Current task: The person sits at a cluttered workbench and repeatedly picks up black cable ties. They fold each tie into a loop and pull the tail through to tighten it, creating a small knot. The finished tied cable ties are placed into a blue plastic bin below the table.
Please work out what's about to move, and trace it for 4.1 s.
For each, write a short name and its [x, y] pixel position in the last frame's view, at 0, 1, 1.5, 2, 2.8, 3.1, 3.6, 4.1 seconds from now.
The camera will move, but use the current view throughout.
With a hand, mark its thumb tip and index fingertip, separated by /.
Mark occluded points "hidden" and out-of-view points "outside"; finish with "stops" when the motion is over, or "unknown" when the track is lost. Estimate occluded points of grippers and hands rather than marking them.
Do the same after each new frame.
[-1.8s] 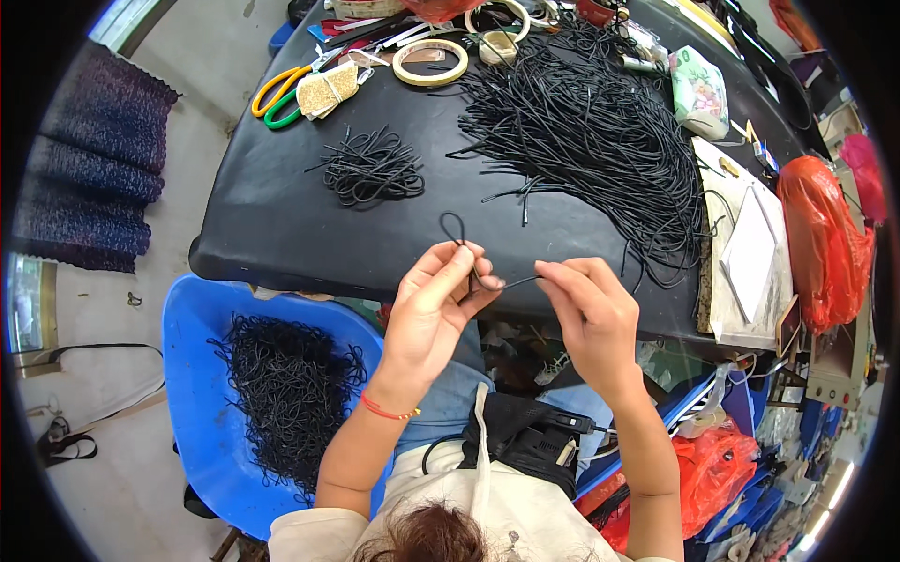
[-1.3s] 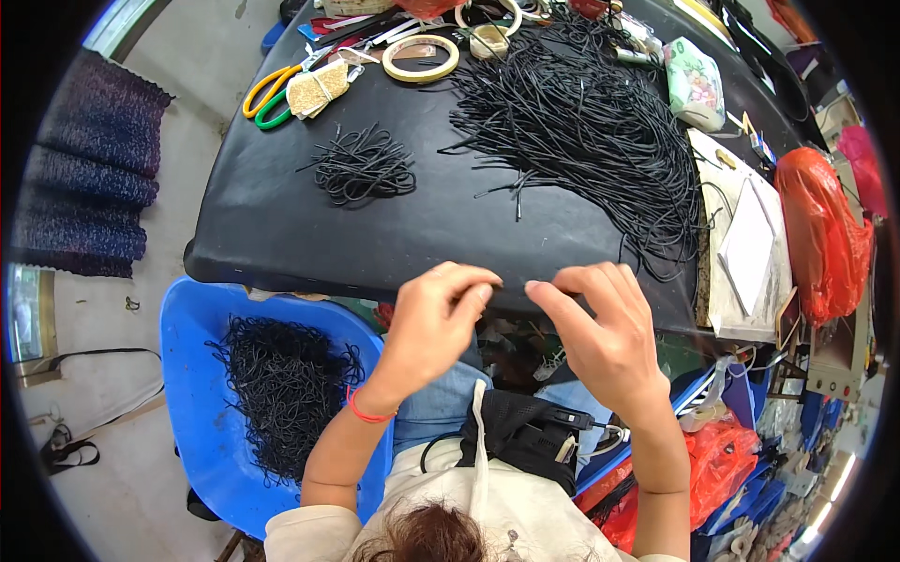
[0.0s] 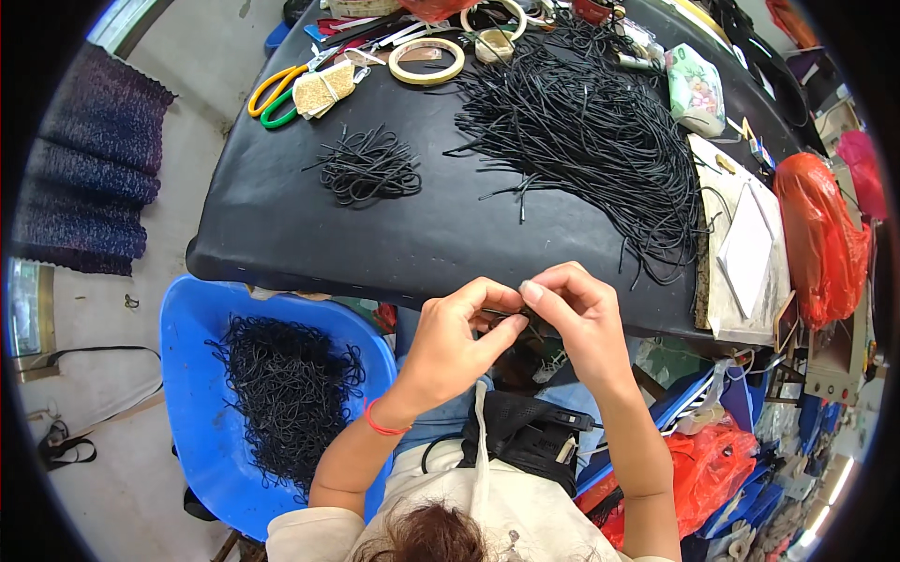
black cord tie: [512, 312] [533, 322] [539, 306] [537, 303] [542, 301] [545, 307] [540, 299] [546, 316]
left hand: [518, 317]/[517, 301] [531, 335]/[539, 328] [532, 323]/[538, 296] [537, 313]/[547, 309] [536, 310]/[539, 303] [540, 312]/[540, 315] [534, 306]/[538, 308] [541, 330]/[548, 319]
right hand: [528, 290]/[526, 291] [546, 278]/[550, 317] [565, 266]/[559, 304] [550, 280]/[530, 295] [554, 311]/[553, 297] [560, 321]/[551, 309] [573, 288]/[547, 297] [560, 293]/[555, 314]

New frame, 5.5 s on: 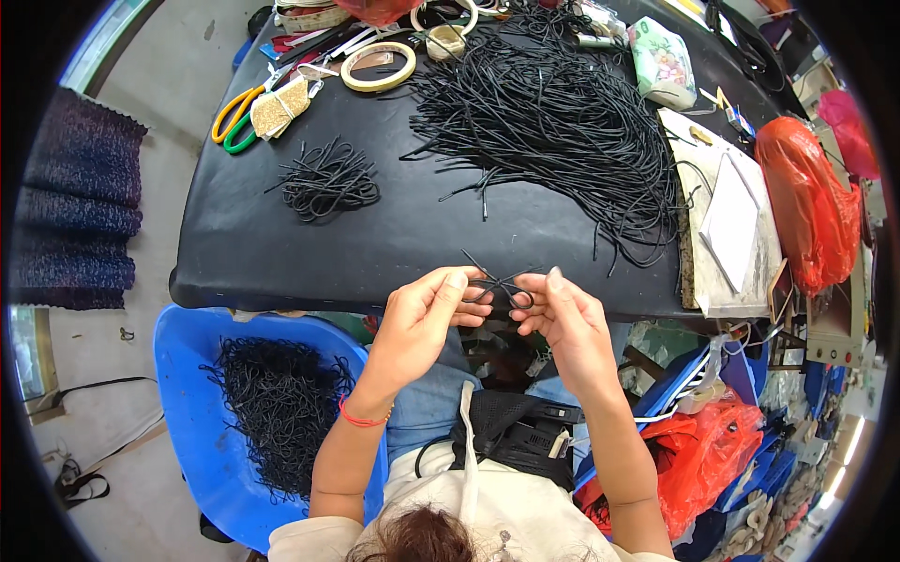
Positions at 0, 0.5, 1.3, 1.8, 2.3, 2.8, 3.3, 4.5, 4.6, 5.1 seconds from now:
black cord tie: [499, 285] [396, 230] hidden hidden hidden hidden hidden hidden hidden hidden
black cord tie: hidden hidden hidden [525, 198] [479, 228] [447, 262] [491, 293] [500, 288] [502, 287] [514, 328]
left hand: [461, 273]/[483, 276] [402, 238]/[404, 233] [463, 244]/[462, 230] [478, 234]/[483, 201] [488, 273]/[505, 263] [448, 255]/[469, 253] [480, 296]/[487, 291] [490, 303]/[493, 278] [493, 306]/[497, 285] [509, 343]/[506, 325]
right hand: [553, 273]/[518, 281] [548, 254]/[547, 246] [556, 180]/[561, 167] [555, 225]/[540, 202] [534, 255]/[534, 233] [520, 282]/[521, 260] [541, 310]/[530, 293] [504, 303]/[513, 303] [503, 299]/[517, 300] [517, 285]/[516, 295]

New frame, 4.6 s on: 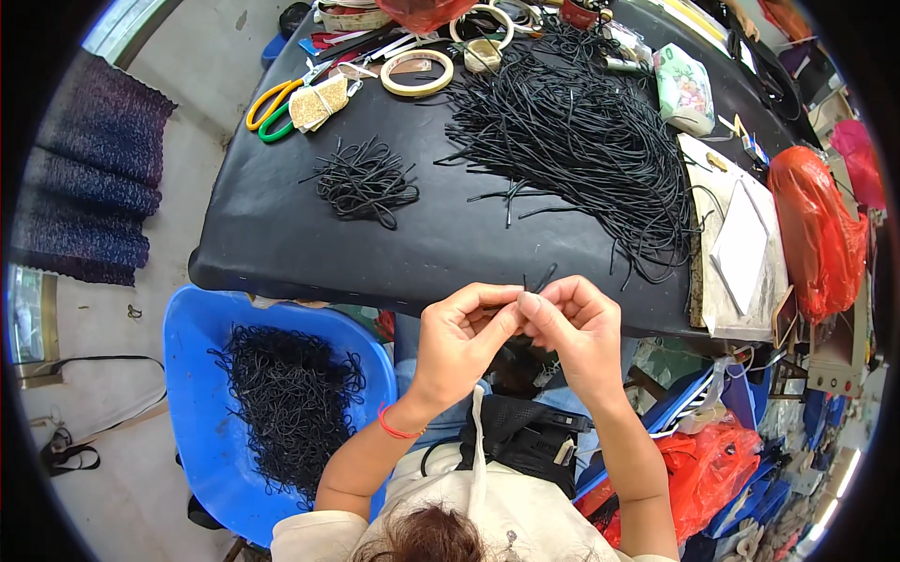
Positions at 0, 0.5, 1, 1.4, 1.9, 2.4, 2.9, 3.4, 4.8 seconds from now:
black cord tie: [526, 292] [533, 333] [527, 322] [541, 326] [530, 304] [524, 309] [515, 307] [536, 329] [500, 275]
left hand: [516, 309]/[520, 290] [528, 346]/[525, 330] [528, 333]/[528, 332] [529, 347]/[537, 334] [523, 316]/[523, 315] [520, 316]/[523, 321] [513, 297]/[529, 288] [527, 325]/[540, 325] [475, 267]/[479, 260]
right hand: [527, 303]/[538, 305] [540, 291]/[537, 301] [542, 294]/[541, 311] [550, 282]/[553, 298] [542, 310]/[539, 308] [540, 327]/[529, 312] [555, 311]/[551, 300] [556, 292]/[535, 306] [549, 271]/[545, 262]

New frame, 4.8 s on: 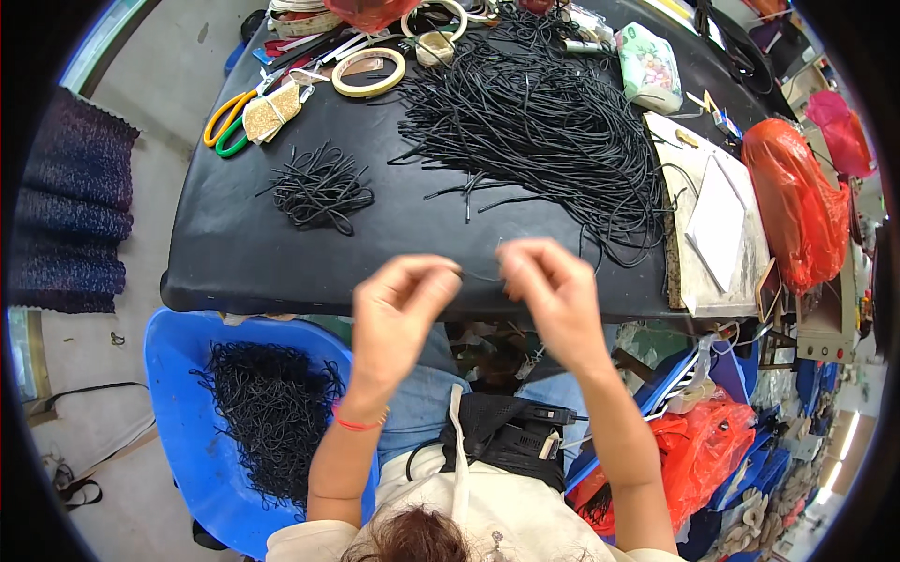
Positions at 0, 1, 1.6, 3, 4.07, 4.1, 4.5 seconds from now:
black cord tie: [516, 200] [479, 280] [453, 260] [467, 288] [468, 319] [470, 321] [488, 318]
left hand: [434, 267]/[438, 259] [462, 292]/[463, 270] [449, 270]/[462, 262] [457, 292]/[465, 276] [476, 328]/[459, 279] [478, 331]/[462, 280] [494, 327]/[489, 300]
right hand: [513, 264]/[509, 255] [497, 283]/[503, 270] [479, 272]/[472, 256] [485, 327]/[472, 310] [484, 289]/[489, 294] [487, 284]/[489, 293] [499, 269]/[503, 285]

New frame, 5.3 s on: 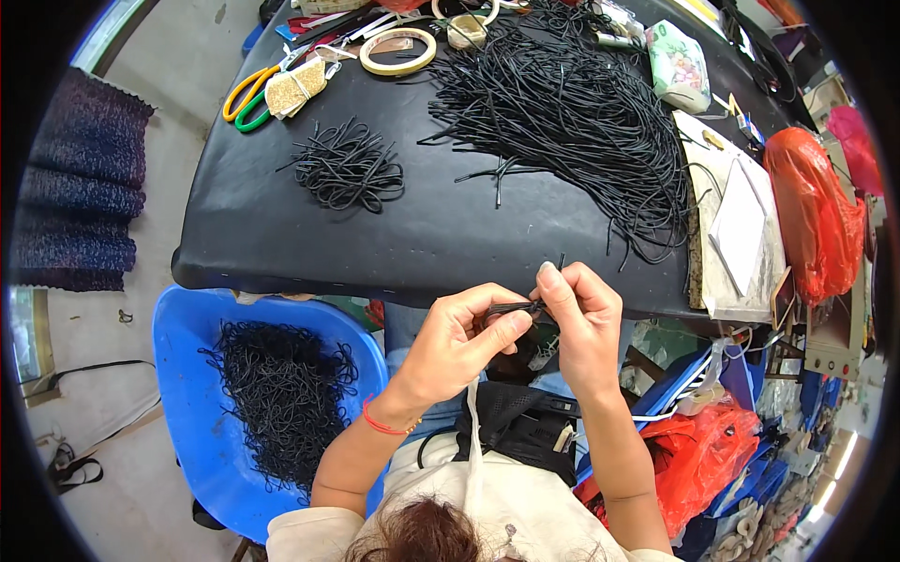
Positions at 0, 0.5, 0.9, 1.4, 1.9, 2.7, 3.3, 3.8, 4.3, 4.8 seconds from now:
black cord tie: [533, 306] [517, 278] [517, 282] [506, 278] [521, 294] [415, 222] hidden hidden hidden hidden
black cord tie: hidden hidden hidden hidden hidden hidden [494, 258] [482, 257] [434, 259] [482, 270]
left hand: [528, 317]/[531, 315] [513, 291]/[520, 289] [515, 289]/[518, 295] [502, 276]/[518, 274] [509, 297]/[523, 293] [423, 230]/[421, 229] [476, 273]/[479, 250] [483, 275]/[495, 264] [425, 247]/[442, 244] [471, 279]/[481, 274]
right hand: [545, 270]/[542, 301] [551, 268]/[541, 273] [532, 302]/[523, 287] [560, 281]/[563, 256] [547, 249]/[520, 264] [539, 234]/[541, 222] [522, 269]/[510, 254] [522, 253]/[518, 231] [516, 280]/[518, 260] [536, 280]/[537, 258]

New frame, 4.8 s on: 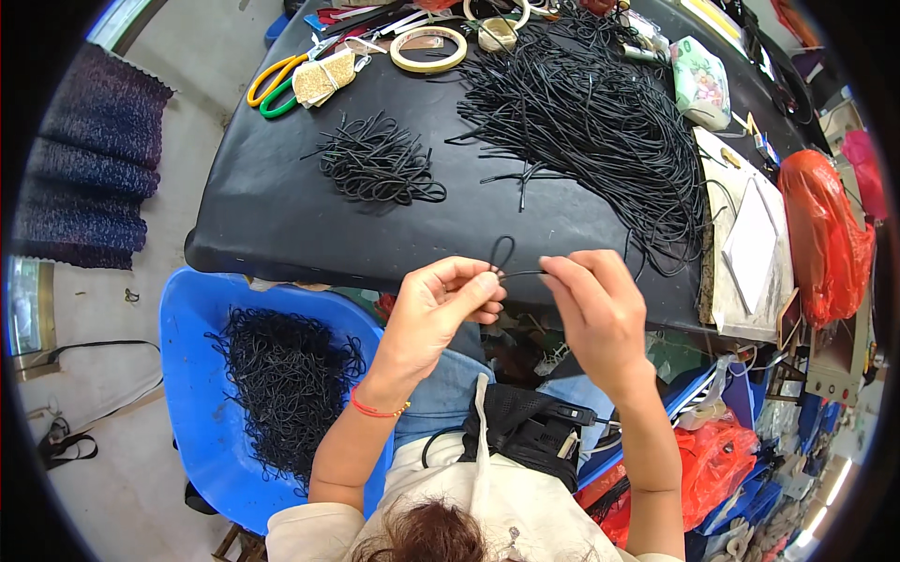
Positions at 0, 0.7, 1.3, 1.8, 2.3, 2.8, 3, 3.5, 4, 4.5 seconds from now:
black cord tie: [501, 271] [511, 282] [508, 291] [525, 313] [529, 323] [545, 314] [535, 292] [532, 292] [523, 288] [518, 283]
left hand: [490, 279]/[499, 275] [502, 294]/[508, 275] [513, 315]/[498, 276] [531, 324]/[532, 305] [534, 330]/[533, 326] [533, 332]/[540, 320] [524, 306]/[531, 302] [530, 299]/[536, 301] [512, 291]/[525, 298] [513, 296]/[518, 290]
right hand: [553, 284]/[556, 263] [523, 322]/[509, 306] [520, 291]/[525, 285] [539, 274]/[538, 277] [539, 286]/[537, 316] [559, 264]/[551, 297] [552, 284]/[543, 289] [545, 311]/[537, 298] [569, 278]/[540, 279] [534, 296]/[527, 285]

